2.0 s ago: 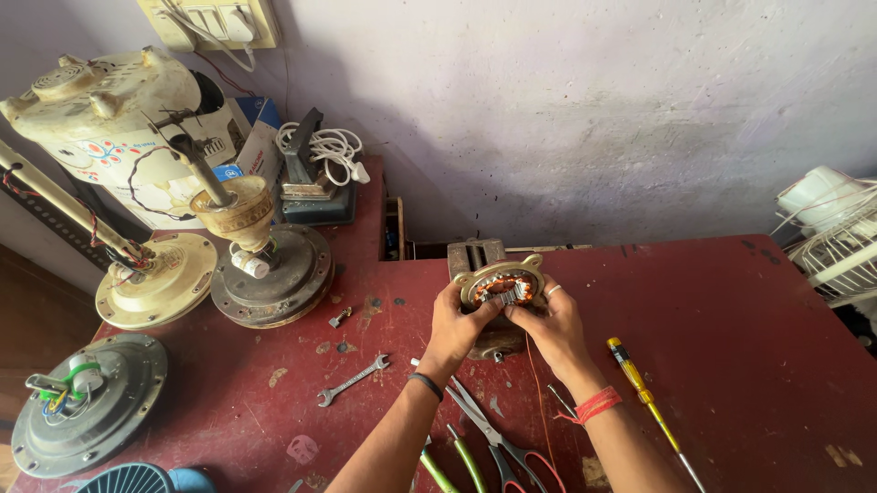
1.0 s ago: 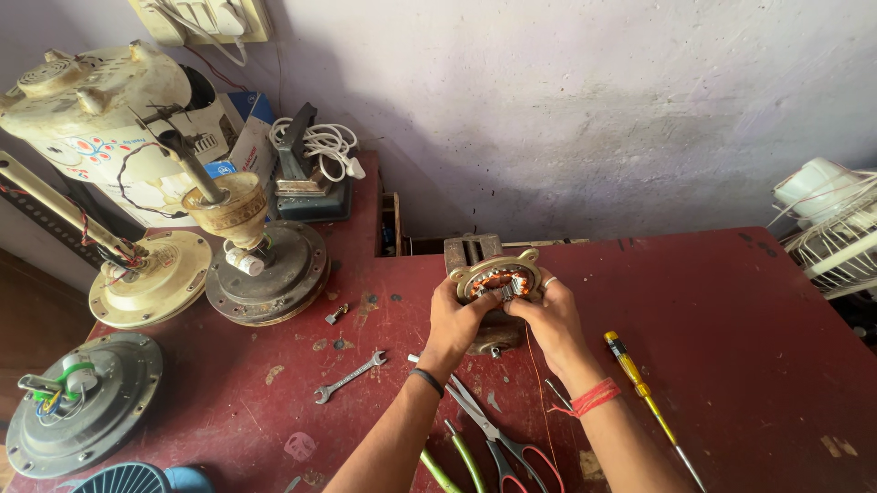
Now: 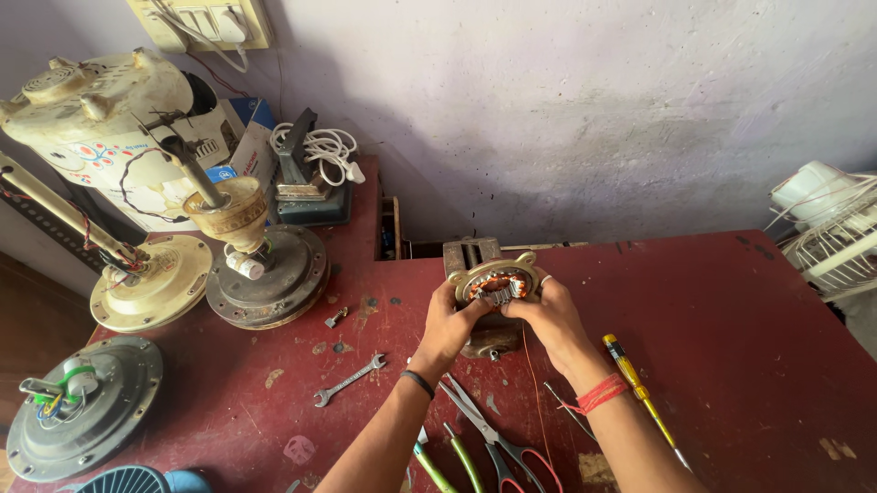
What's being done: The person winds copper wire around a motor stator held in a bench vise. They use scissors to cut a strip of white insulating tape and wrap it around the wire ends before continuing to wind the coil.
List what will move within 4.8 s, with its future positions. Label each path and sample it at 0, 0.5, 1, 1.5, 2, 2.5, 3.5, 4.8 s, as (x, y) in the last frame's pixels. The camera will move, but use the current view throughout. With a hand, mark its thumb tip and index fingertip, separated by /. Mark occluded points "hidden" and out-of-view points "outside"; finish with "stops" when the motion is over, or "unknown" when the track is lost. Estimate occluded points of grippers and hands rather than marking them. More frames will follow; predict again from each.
thin copper wire strand: (536, 390) (536, 390) (536, 390) (536, 390) (536, 390) (536, 390) (539, 355) hidden
left hand: (489, 302)/(486, 285) (489, 305)/(486, 281) (506, 309)/(492, 285) (507, 317)/(499, 286) (507, 316)/(499, 285) (501, 309)/(490, 284) (549, 357)/(557, 370) (508, 309)/(475, 257)

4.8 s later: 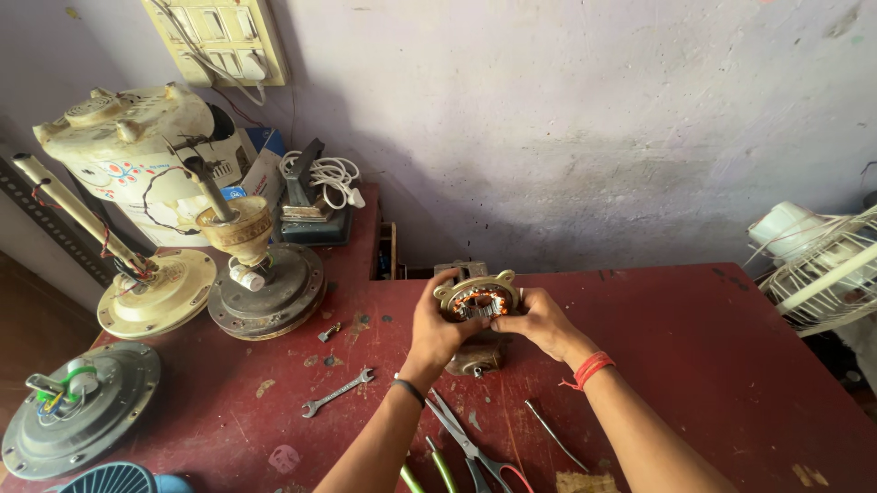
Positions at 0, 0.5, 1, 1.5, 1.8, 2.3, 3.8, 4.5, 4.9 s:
left hand: (490, 325)/(461, 277) (491, 329)/(476, 283) (492, 326)/(473, 274) (492, 330)/(480, 307) (490, 328)/(480, 309) (491, 330)/(480, 307) (406, 374)/(413, 366) (420, 345)/(413, 352) (415, 332)/(411, 356)

